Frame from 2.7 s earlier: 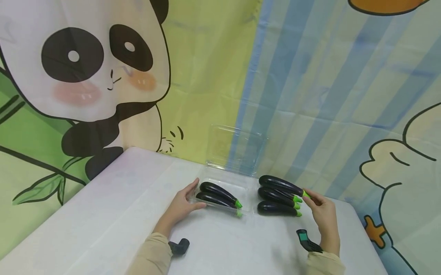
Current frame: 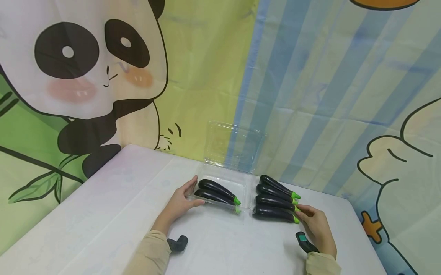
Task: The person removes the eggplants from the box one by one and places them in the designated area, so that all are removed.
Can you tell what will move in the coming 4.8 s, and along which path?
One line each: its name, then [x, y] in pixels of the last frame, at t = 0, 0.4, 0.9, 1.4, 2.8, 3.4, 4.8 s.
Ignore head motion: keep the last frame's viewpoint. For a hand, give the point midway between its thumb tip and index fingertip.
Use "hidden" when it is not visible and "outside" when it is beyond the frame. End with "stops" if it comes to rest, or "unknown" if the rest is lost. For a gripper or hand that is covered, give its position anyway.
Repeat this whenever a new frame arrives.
right hand: [295, 210] [294, 210] [293, 210] [284, 190] [230, 199] [230, 199] [232, 192]

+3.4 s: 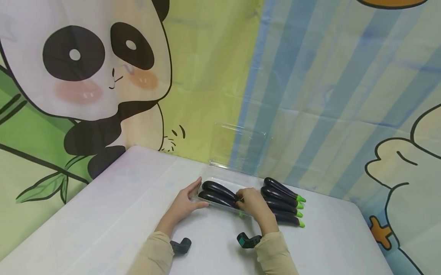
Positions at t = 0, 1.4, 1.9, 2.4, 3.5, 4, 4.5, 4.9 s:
dark purple eggplant with green stem: [221, 189] [222, 186] [222, 185] [231, 182] [288, 187] [283, 191] [280, 195] [281, 198]
right hand: [234, 202] [236, 194] [238, 191] [250, 184] [311, 188] [309, 190] [301, 193] [303, 198]

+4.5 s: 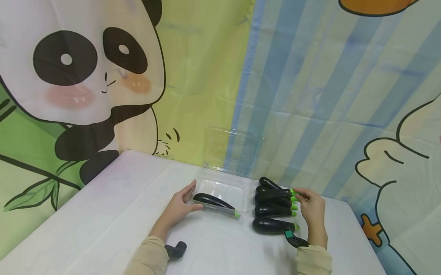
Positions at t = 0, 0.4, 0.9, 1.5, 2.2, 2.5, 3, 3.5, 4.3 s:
dark purple eggplant with green stem: [274, 196] [275, 199] [274, 202] stops
right hand: [295, 193] [297, 198] [295, 206] [295, 210] [296, 214] [296, 214] [296, 214] [296, 215] [295, 203]

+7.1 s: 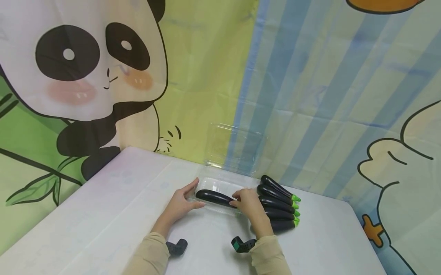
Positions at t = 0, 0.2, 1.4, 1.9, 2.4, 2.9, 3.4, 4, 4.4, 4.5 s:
dark purple eggplant with green stem: [216, 198] [217, 197] [216, 196] [216, 193] [221, 196] [230, 196] [237, 196] [254, 191] [272, 187] [277, 187]
right hand: [229, 202] [228, 203] [227, 201] [229, 198] [238, 198] [248, 194] [255, 194] [275, 188] [295, 186] [301, 186]

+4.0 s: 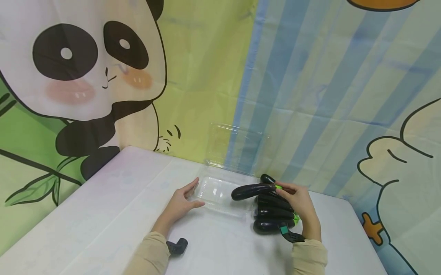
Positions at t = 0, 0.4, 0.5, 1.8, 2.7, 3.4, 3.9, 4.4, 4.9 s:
dark purple eggplant with green stem: [254, 190] [272, 186] [277, 186] [279, 187] [278, 193] [279, 194] [281, 194] [283, 189] [279, 189]
right hand: [275, 187] [294, 185] [301, 185] [302, 191] [299, 202] [297, 204] [304, 205] [311, 195] [301, 192]

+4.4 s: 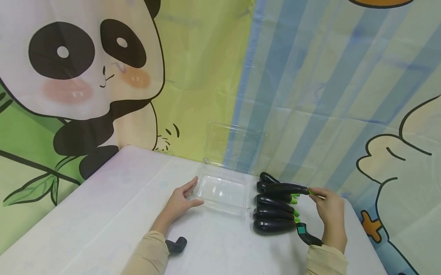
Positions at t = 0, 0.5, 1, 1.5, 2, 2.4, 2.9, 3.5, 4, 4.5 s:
dark purple eggplant with green stem: [283, 188] [278, 188] [274, 195] [273, 197] stops
left hand: [198, 190] [198, 190] [198, 190] [198, 190] [198, 190] [199, 190] [199, 190] [197, 189] [195, 190] [188, 189]
right hand: [310, 194] [300, 190] [295, 196] [294, 201] [293, 206] [292, 209] [293, 208] [295, 204] [296, 200] [297, 196]

